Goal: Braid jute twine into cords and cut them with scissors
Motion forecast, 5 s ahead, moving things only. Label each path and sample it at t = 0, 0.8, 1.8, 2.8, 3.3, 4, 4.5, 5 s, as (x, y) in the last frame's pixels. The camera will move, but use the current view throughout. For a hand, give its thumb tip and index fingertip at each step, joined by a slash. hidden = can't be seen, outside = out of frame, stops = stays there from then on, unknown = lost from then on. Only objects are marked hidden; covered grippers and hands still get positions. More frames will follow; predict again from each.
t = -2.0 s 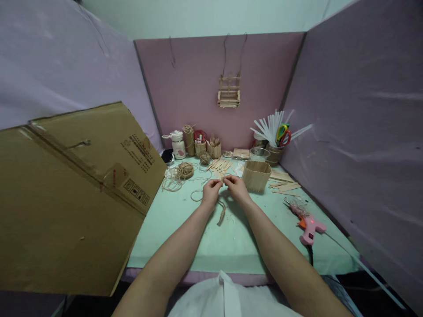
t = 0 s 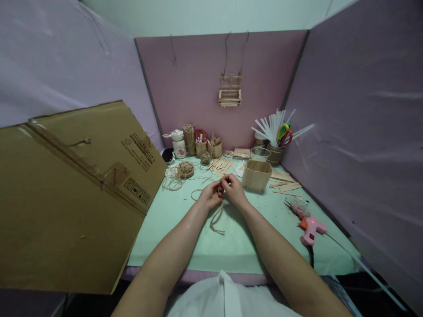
left hand: (222, 181)/(221, 183) (228, 191)/(229, 193) (226, 182)/(226, 182) (235, 190)/(236, 190) (225, 182)/(225, 181) (222, 181)/(223, 181) (223, 183)/(224, 182) (224, 184)/(225, 183)
right hand: (223, 181)/(222, 182) (229, 176)/(230, 181) (233, 169)/(230, 177) (229, 176)/(234, 180) (230, 177)/(231, 177) (223, 179)/(224, 180) stops

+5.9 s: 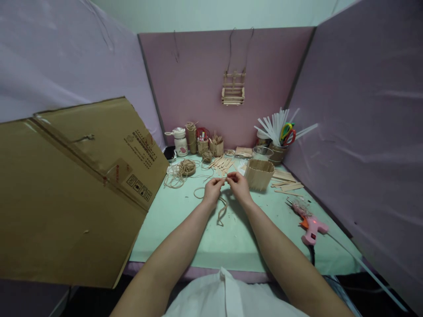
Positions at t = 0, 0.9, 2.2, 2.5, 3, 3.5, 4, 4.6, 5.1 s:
partly braided jute twine cord: (222, 198) (221, 197) (221, 203) (221, 204) (223, 211) (227, 208) (223, 195) (215, 186) (216, 195)
left hand: (225, 180)/(224, 181) (225, 179)/(224, 179) (224, 183)/(227, 184) (226, 183)/(227, 185) (233, 191)/(233, 196) (233, 188)/(235, 190) (222, 176)/(220, 175) (211, 173)/(210, 172) (208, 172)/(208, 171)
right hand: (226, 177)/(228, 176) (226, 177)/(225, 179) (225, 178)/(225, 180) (225, 177)/(227, 180) (234, 176)/(234, 179) (235, 171)/(236, 175) (219, 183)/(221, 183) (216, 192)/(218, 196) (218, 208)/(220, 211)

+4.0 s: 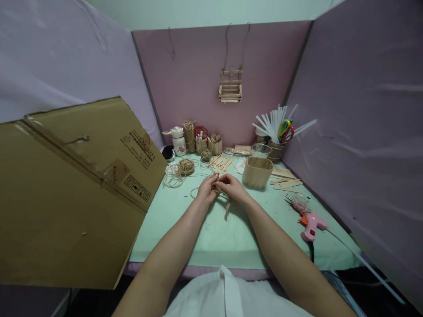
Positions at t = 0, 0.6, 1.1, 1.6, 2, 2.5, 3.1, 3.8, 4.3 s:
partly braided jute twine cord: (222, 194) (214, 185) (215, 194) (222, 197) (220, 203) (219, 206) (220, 208) (218, 203) (215, 207)
left hand: (220, 174)/(219, 173) (210, 172)/(208, 171) (207, 171)/(207, 170) (226, 176)/(226, 175) (232, 182)/(233, 183) (235, 187)/(237, 188) (236, 187)/(238, 188) (223, 180)/(226, 179) (224, 182)/(228, 182)
right hand: (217, 181)/(220, 181) (215, 190)/(217, 195) (217, 207)/(219, 209) (226, 172)/(223, 178) (226, 175)/(228, 177) (231, 169)/(233, 175) (232, 172)/(233, 176) (226, 176)/(224, 179) (226, 176)/(227, 179)

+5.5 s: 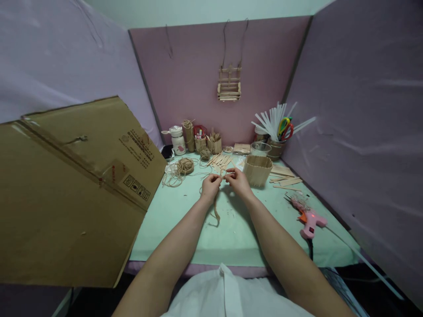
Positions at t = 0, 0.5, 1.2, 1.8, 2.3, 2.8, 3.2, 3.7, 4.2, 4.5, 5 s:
partly braided jute twine cord: (216, 199) (220, 195) (220, 195) (222, 195) (218, 201) (219, 205) (224, 211) (224, 209) (223, 207) (224, 206) (226, 209)
left hand: (222, 178)/(222, 179) (224, 176)/(222, 178) (223, 177)/(223, 177) (220, 176)/(219, 180) (225, 177)/(224, 179) (223, 180)/(225, 182) (230, 185)/(231, 191) (229, 182)/(233, 184) (228, 180)/(231, 182) (227, 181)/(231, 184) (234, 185)/(238, 188)
right hand: (225, 176)/(226, 172) (224, 175)/(228, 173) (225, 175)/(223, 176) (221, 177)/(220, 178) (223, 174)/(224, 176) (223, 175)/(224, 178) (231, 171)/(232, 175) (233, 167)/(234, 169) (234, 163)/(230, 173) (224, 173)/(226, 175) (233, 167)/(233, 172)

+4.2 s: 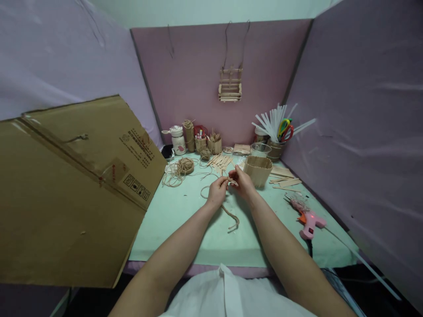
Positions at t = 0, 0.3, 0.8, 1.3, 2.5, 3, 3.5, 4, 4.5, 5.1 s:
left hand: (228, 181)/(231, 183) (227, 182)/(231, 184) (234, 186)/(238, 189) (226, 179)/(230, 180) (224, 181)/(227, 183) (225, 181)/(228, 184) (223, 177)/(224, 181) stops
right hand: (234, 163)/(230, 173) (225, 173)/(226, 176) (233, 167)/(233, 173) (231, 171)/(230, 174) (225, 173)/(227, 175) stops

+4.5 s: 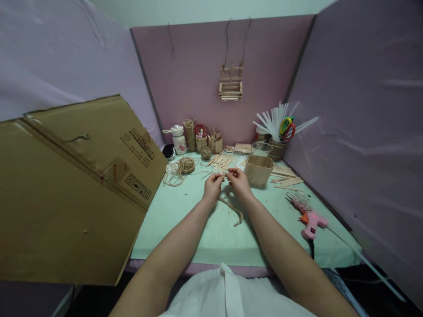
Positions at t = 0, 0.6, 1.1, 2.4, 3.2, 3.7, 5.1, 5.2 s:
partly braided jute twine cord: (221, 199) (224, 200) (222, 198) (229, 209) (227, 203) (230, 206) (224, 200) (224, 200)
left hand: (224, 177)/(223, 177) (226, 176)/(224, 177) (225, 175)/(223, 175) (232, 189)/(233, 193) (232, 179)/(232, 180) (239, 183)/(239, 186) (224, 177)/(226, 176) (223, 177)/(225, 177)
right hand: (226, 173)/(228, 170) (225, 173)/(230, 174) (224, 173)/(224, 175) (233, 172)/(233, 177) (228, 167)/(228, 175) (234, 166)/(234, 172) (226, 174)/(224, 175) (226, 173)/(225, 176)

